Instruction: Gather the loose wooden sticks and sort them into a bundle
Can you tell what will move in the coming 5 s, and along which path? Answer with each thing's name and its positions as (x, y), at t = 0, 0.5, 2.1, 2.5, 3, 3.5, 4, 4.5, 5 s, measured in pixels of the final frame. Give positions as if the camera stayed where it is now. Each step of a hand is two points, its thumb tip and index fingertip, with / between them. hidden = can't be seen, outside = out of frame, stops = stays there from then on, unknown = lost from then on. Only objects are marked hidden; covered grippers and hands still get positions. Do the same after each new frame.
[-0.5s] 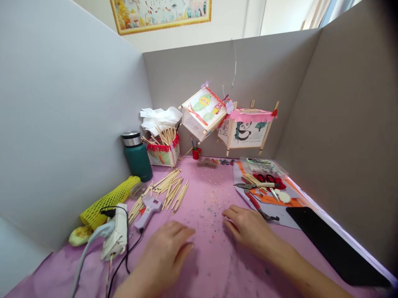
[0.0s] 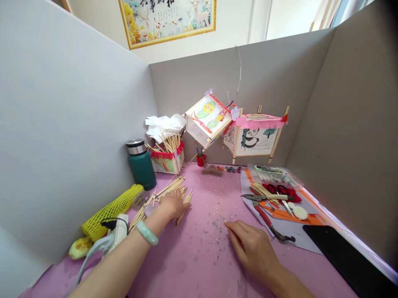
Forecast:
bundle of wooden sticks: (176, 195) hidden (176, 189) (170, 183) (175, 188) (179, 191) (195, 210) (191, 216) (182, 217)
right hand: (234, 230)/(226, 228) (232, 238)/(223, 237) (230, 240)/(221, 241) (229, 240)/(220, 241) (229, 240)/(220, 240) (227, 236)/(218, 235) (203, 205)/(203, 210) (199, 219)/(200, 220) (197, 215)/(198, 217)

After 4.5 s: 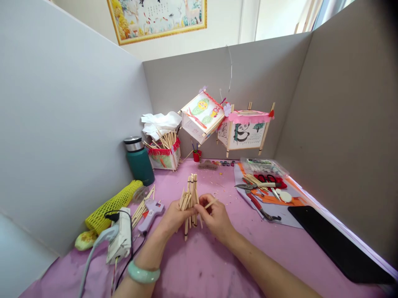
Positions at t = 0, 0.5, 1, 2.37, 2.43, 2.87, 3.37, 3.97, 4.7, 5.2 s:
bundle of wooden sticks: (190, 204) (181, 208) (177, 207) (188, 209) (188, 208) (180, 207) (186, 209) (180, 189) (166, 178) (166, 185)
left hand: (202, 207)/(199, 206) (188, 208)/(185, 209) (179, 200)/(178, 207) (195, 218)/(194, 205) (195, 219)/(194, 205) (182, 201)/(181, 200) (192, 209)/(187, 206) (181, 196)/(181, 192) (171, 179)/(165, 180) (175, 185)/(170, 183)
right hand: (198, 205)/(198, 207) (195, 204)/(196, 206) (196, 203)/(198, 207) (193, 211)/(193, 215) (192, 213)/(192, 216) (198, 206)/(193, 200) (202, 208)/(196, 204) (202, 208)/(196, 208) (199, 211)/(194, 214) (198, 213)/(193, 215)

